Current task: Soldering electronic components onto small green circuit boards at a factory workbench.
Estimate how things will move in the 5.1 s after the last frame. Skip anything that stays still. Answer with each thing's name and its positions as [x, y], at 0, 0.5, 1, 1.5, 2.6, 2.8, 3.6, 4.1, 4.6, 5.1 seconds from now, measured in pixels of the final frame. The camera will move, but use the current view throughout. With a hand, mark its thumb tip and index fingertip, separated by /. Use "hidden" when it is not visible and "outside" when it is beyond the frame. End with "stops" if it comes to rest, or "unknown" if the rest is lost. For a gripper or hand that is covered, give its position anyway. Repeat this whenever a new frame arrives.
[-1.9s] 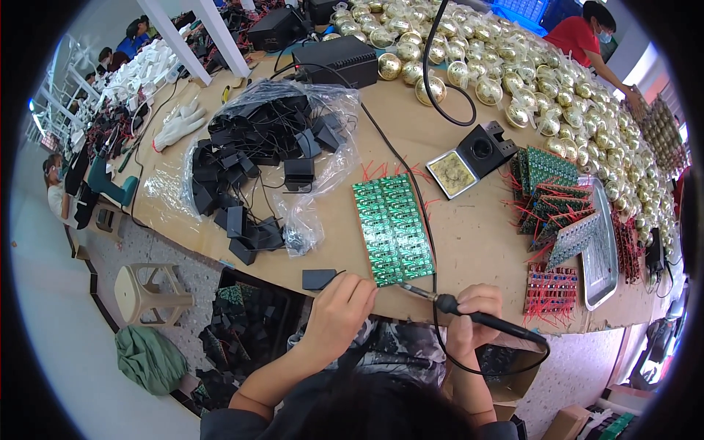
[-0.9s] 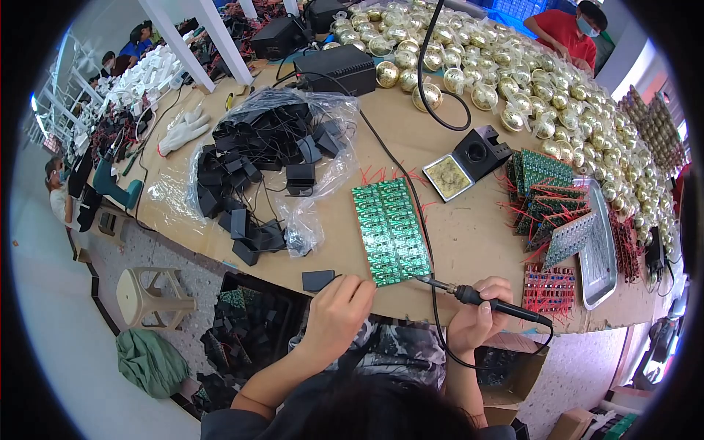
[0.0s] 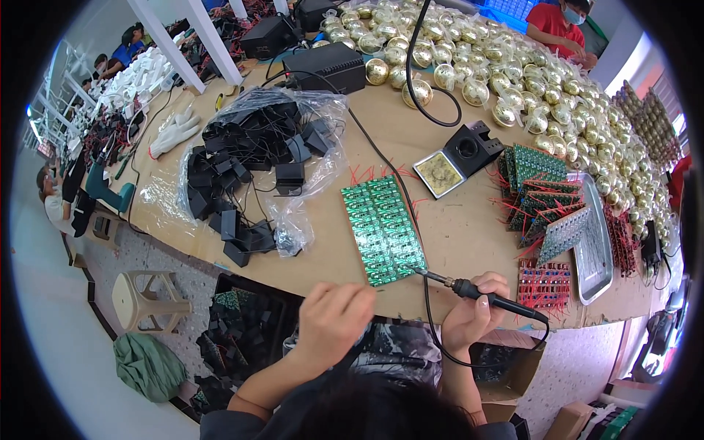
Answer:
black soldering iron: [482, 295] [474, 301] [462, 304] [458, 309] [494, 293] [494, 293] [495, 292] [494, 291] [494, 289] [482, 296]
left hand: [363, 297]/[367, 292] [379, 291]/[376, 292] [379, 293]/[376, 293] [381, 294]/[377, 296] [381, 292]/[377, 294] [381, 292]/[377, 294] [346, 292]/[341, 285] [249, 233]/[242, 245] [220, 245]/[222, 248] [384, 301]/[379, 303]
right hand: [481, 297]/[483, 287] [472, 302]/[474, 294] [454, 305]/[457, 298] [449, 309]/[453, 303] [497, 295]/[498, 288] [495, 295]/[497, 287] [499, 294]/[499, 288] [499, 293]/[499, 285] [497, 293]/[496, 284] [484, 297]/[483, 291]

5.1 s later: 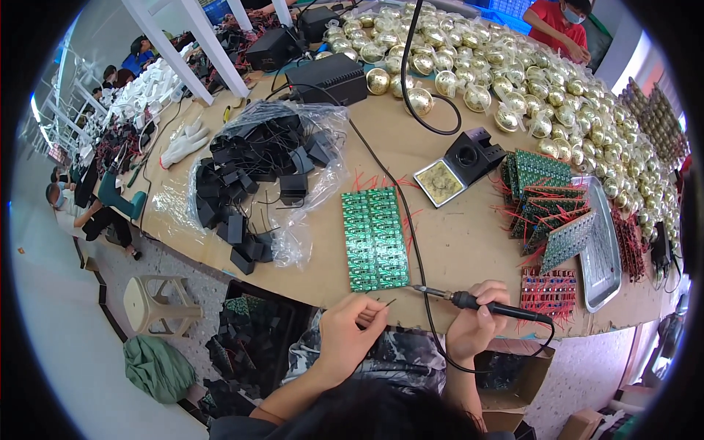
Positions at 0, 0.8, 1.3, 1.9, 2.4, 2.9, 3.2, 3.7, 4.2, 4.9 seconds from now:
black soldering iron: [482, 305] [458, 311] [452, 315] [475, 308] [485, 303] [483, 304] [485, 303] [485, 303] [484, 303] [476, 308]
left hand: [384, 308]/[380, 310] [380, 301]/[369, 308] [380, 300]/[368, 307] [380, 300]/[369, 307] [379, 299]/[370, 305] [379, 299]/[370, 304] [370, 306]/[365, 297] [365, 313]/[356, 306] [361, 316]/[354, 316] [393, 294]/[390, 294]
right hand: [483, 306]/[483, 299] [448, 311]/[451, 304] [443, 318]/[446, 312] [470, 312]/[471, 305] [483, 308]/[484, 300] [480, 308]/[481, 301] [483, 307]/[484, 299] [482, 307]/[484, 299] [482, 306]/[482, 298] [472, 311]/[474, 304]

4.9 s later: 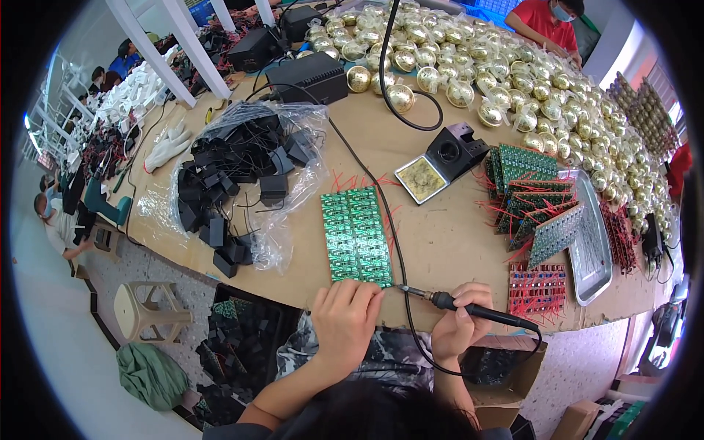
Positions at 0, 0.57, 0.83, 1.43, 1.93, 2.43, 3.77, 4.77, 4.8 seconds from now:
black soldering iron: [462, 306] [458, 311] [454, 316] [461, 312] [477, 306] [476, 303] [475, 297] [410, 311] [410, 311]
small black box with wires: hidden hidden hidden hidden hidden hidden [226, 261] [276, 291] [277, 291]
left hand: [377, 295]/[374, 295] [377, 295]/[373, 295] [376, 295]/[373, 294] [376, 294]/[373, 293] [377, 294]/[374, 293] [379, 294]/[375, 294] [201, 240]/[203, 238] [330, 296]/[326, 291] [330, 296]/[326, 291]
right hand: [458, 309]/[460, 302] [452, 315]/[454, 307] [448, 323]/[449, 313] [456, 316]/[458, 308] [476, 309]/[477, 301] [475, 307]/[476, 301] [476, 301]/[477, 292] [399, 311]/[400, 304] [399, 311]/[400, 304]

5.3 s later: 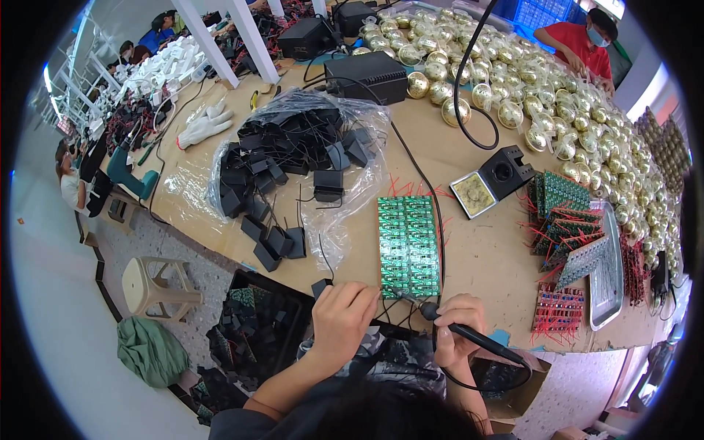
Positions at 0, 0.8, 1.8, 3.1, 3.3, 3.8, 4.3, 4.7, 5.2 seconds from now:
black soldering iron: [451, 324] [479, 310] [483, 310] [474, 313] [473, 313] [465, 325] [469, 319] [501, 305] [504, 304]
small black box with wires: [321, 288] [322, 289] hidden hidden hidden hidden hidden hidden [339, 305]
left hand: [374, 298]/[374, 292] [375, 296]/[376, 293] [335, 272]/[322, 257] [384, 294]/[387, 290] [385, 295]/[387, 290] [383, 297]/[388, 290] [384, 298]/[388, 290] [383, 297]/[388, 289] [317, 241]/[308, 236]
right hand: [438, 322]/[440, 319] [476, 314]/[476, 306] [480, 313]/[481, 306] [464, 314]/[466, 308] [463, 314]/[465, 308] [453, 326]/[455, 320] [461, 319]/[464, 313] [501, 308]/[501, 301] [505, 306]/[505, 300]

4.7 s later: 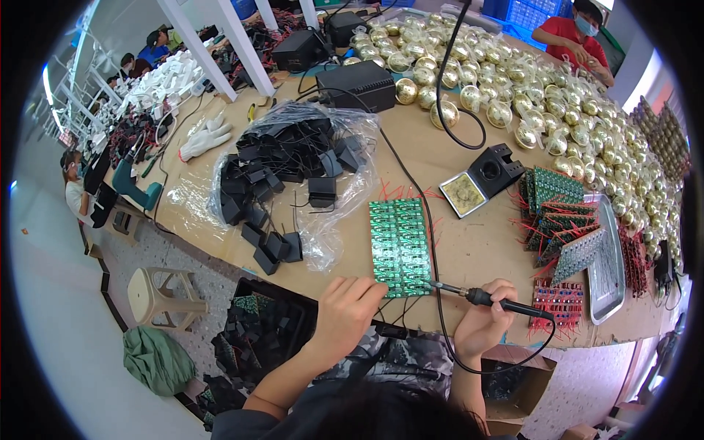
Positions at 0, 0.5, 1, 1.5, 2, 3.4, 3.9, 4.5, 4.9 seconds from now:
black soldering iron: [495, 301] [498, 301] [498, 302] [497, 301] [485, 299] [449, 308] [486, 302] stops
left hand: [378, 297]/[383, 289] [313, 244]/[304, 239] [297, 229]/[290, 232] [251, 242]/[256, 241] [359, 284]/[358, 279] [368, 287]/[362, 286] [368, 284]/[363, 283] [366, 292]/[366, 280] [364, 322]/[364, 317]
right hand: [495, 304]/[495, 298] [499, 303]/[499, 297] [497, 304]/[497, 298] [497, 303]/[497, 298] [481, 300]/[482, 294] [435, 309]/[438, 304] [482, 304]/[484, 298] stops

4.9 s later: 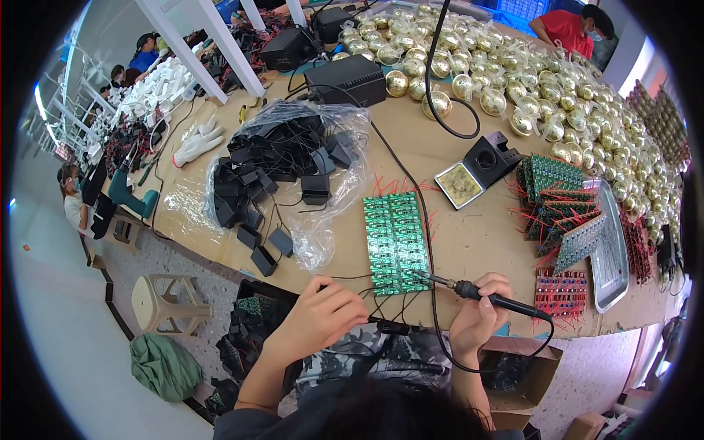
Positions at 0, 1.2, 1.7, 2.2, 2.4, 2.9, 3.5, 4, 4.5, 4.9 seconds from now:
black soldering iron: [484, 295] [460, 299] [458, 305] [488, 290] [493, 289] [493, 291] [482, 287] [443, 290] [441, 293] [435, 304]
left hand: [362, 320]/[362, 315] [376, 280]/[377, 275] [377, 280]/[377, 276] [376, 281]/[375, 277] [376, 282]/[376, 276] [291, 214]/[286, 210] [343, 252]/[347, 247] [359, 268]/[355, 264] stops
right hand: [482, 298]/[483, 290] [450, 298]/[452, 293] [448, 303]/[449, 297] [487, 292]/[488, 285] [492, 292]/[492, 285] [493, 292]/[494, 284] [479, 287]/[480, 280] [433, 291]/[435, 285] [429, 294]/[431, 287] [420, 300]/[422, 296]

